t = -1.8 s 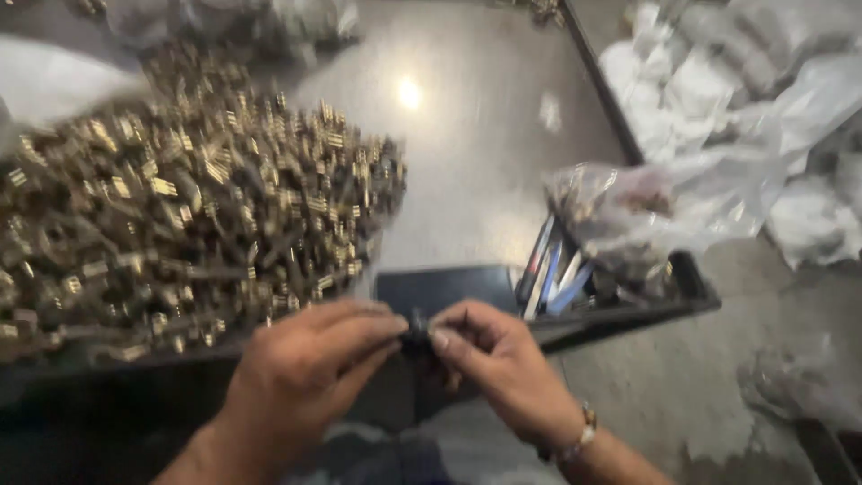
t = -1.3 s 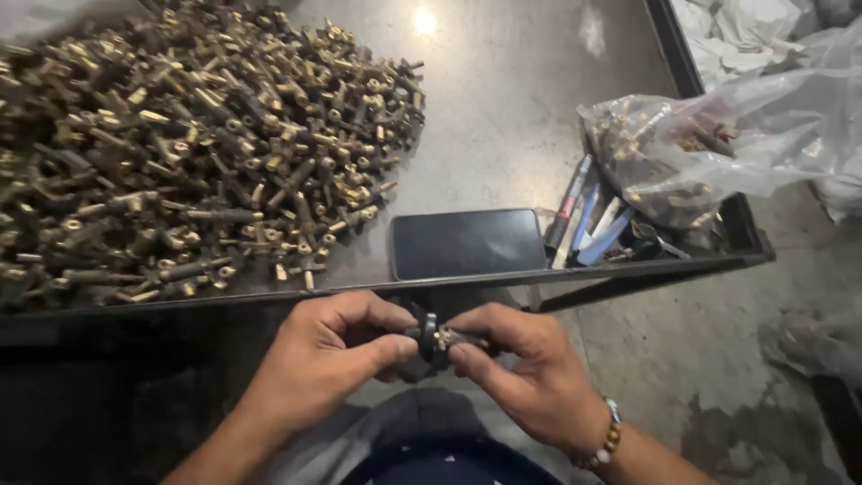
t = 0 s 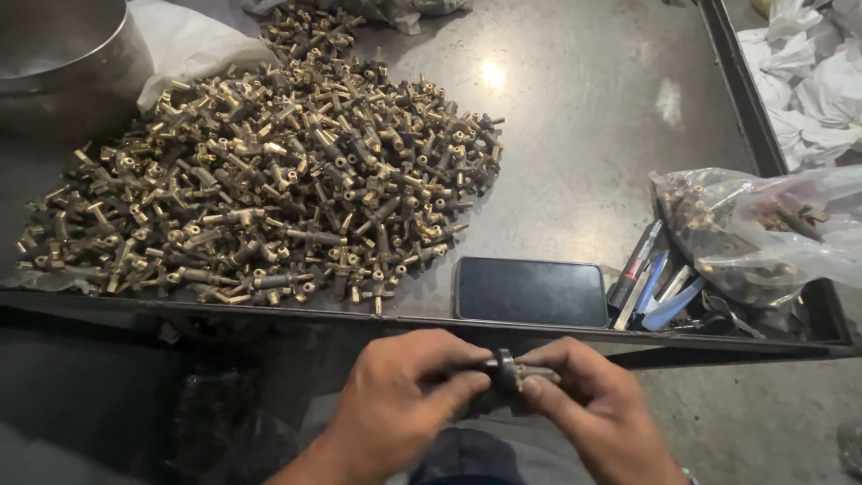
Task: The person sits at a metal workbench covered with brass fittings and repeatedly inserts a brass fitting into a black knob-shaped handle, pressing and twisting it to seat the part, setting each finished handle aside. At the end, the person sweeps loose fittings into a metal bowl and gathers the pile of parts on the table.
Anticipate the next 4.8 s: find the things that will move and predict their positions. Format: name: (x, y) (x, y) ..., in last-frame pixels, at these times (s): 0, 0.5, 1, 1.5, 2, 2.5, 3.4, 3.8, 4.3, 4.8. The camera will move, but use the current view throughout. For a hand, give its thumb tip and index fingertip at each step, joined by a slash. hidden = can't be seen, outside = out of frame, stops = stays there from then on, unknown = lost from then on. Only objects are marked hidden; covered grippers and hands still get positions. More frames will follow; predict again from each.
black round knob handle: (504, 373) (504, 377) (493, 371) (489, 357) (485, 359) (478, 370) (500, 357) (488, 355) (487, 372) (483, 373)
brass fitting: (532, 373) (531, 376) (519, 372) (513, 357) (511, 358) (500, 371) (525, 360) (514, 354) (512, 372) (507, 375)
left hand: (476, 380)/(484, 370) (480, 389)/(487, 378) (470, 379)/(479, 369) (465, 363)/(478, 359) (464, 357)/(476, 355) (455, 366)/(465, 362) (468, 378)/(489, 352) (463, 366)/(473, 354) (463, 390)/(470, 373) (462, 370)/(474, 361)
right hand: (532, 387)/(522, 372) (531, 394)/(527, 376) (523, 390)/(520, 365) (515, 377)/(513, 352) (514, 374)/(512, 345) (508, 383)/(507, 358) (525, 366)/(510, 367) (514, 369)/(509, 349) (510, 383)/(504, 360) (512, 394)/(512, 365)

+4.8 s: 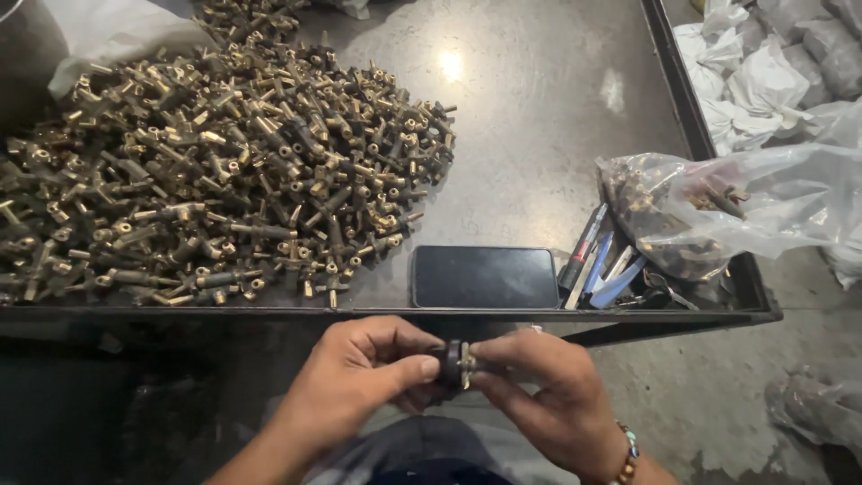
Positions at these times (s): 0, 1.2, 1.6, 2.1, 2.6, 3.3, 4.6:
black round knob handle: (451, 365) (449, 379) (465, 364) (464, 373) (442, 374) (446, 383) (456, 367)
brass fitting: (475, 365) (468, 378) (491, 363) (491, 371) (462, 374) (465, 382) (481, 370)
left hand: (430, 363)/(442, 353) (431, 374)/(440, 369) (428, 383)/(446, 358) (440, 392)/(445, 364) (421, 378)/(430, 373) (428, 383)/(435, 375) (425, 382)/(429, 354)
right hand: (481, 384)/(480, 355) (480, 391)/(472, 364) (493, 369)/(483, 374) (487, 387)/(477, 375) (473, 391)/(469, 362) (479, 394)/(472, 370) (480, 374)/(468, 374)

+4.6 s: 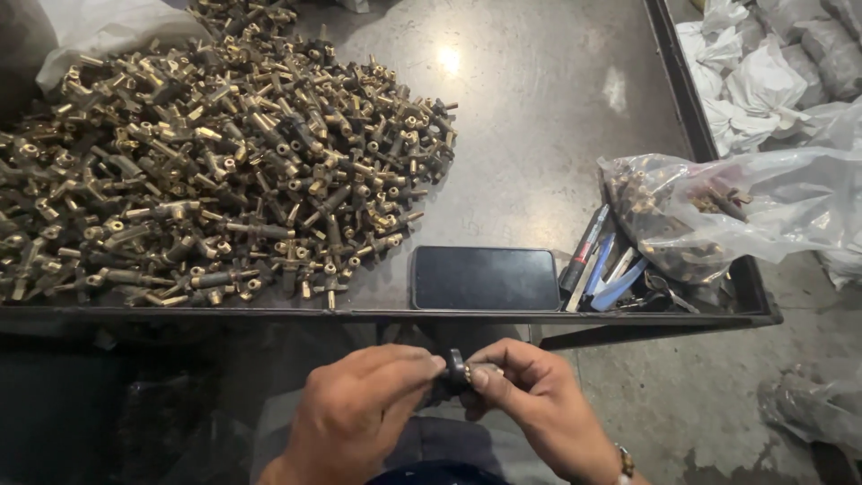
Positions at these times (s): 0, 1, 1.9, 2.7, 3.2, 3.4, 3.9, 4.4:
black round knob handle: (455, 369) (456, 377) (446, 354) (438, 356) (432, 348) (373, 324) (365, 316) (456, 299)
brass fitting: (481, 372) (478, 377) (469, 354) (464, 353) (476, 348) (462, 269) hidden hidden
left hand: (424, 385)/(429, 357) (425, 390)/(435, 367) (411, 370)/(424, 349) (415, 361)/(424, 351) (405, 376)/(416, 358) (355, 341)/(350, 319) (347, 334)/(342, 313) (436, 315)/(436, 290)
right hand: (479, 376)/(467, 376) (482, 375)/(472, 382) (478, 353)/(469, 363) (471, 371)/(466, 344) (491, 352)/(476, 354) (470, 275)/(460, 270) (466, 244)/(473, 198) (521, 271)/(533, 240)

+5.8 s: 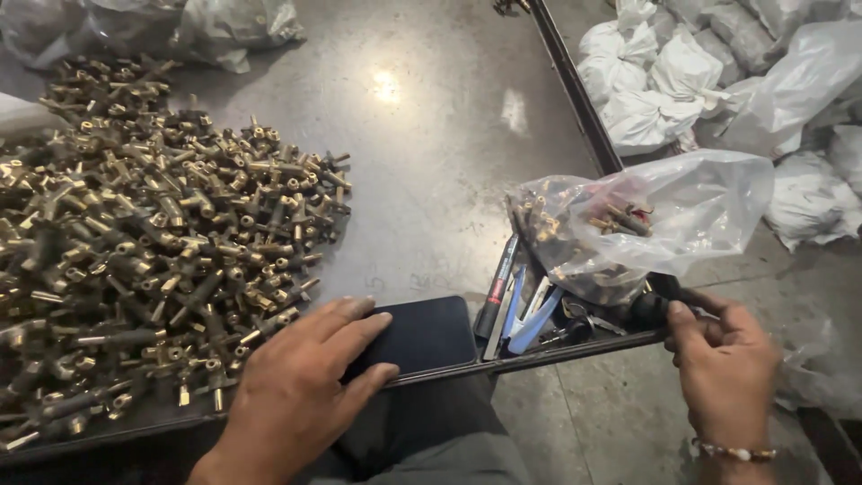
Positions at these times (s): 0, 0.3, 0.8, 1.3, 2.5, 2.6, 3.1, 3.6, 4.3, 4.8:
black smartphone: (408, 338) (408, 338) (408, 338) (414, 343) (616, 291) (617, 292) (608, 287) (616, 297) stops
clear plastic bag of fittings: (622, 225) (622, 225) (622, 225) (617, 234) (580, 169) stops
black marker with red label: (497, 287) (497, 287) (497, 287) (497, 287) (497, 287) (497, 287) (500, 267) (499, 276) (541, 266) (541, 266)
pile of brass fittings: (148, 253) (148, 253) (148, 253) (148, 253) (148, 253) (148, 253) (148, 253) (148, 253) (148, 253) (148, 286)
left hand: (386, 369)/(376, 318) (391, 367)/(383, 311) (396, 358)/(370, 305) (384, 316)/(376, 307) (606, 254)/(585, 257) (610, 255)/(594, 256) (509, 298)/(501, 264) (480, 298)/(493, 284) (365, 322)/(362, 273) (297, 341)/(311, 303)
right hand: (677, 308)/(686, 297) (673, 311)/(677, 301) (674, 322)/(706, 300) (591, 312)/(682, 233) (688, 278)/(681, 261) (684, 278)/(682, 261) (672, 277)/(711, 240) (554, 333)/(574, 294) (391, 360)/(408, 239) (320, 328)/(290, 182)

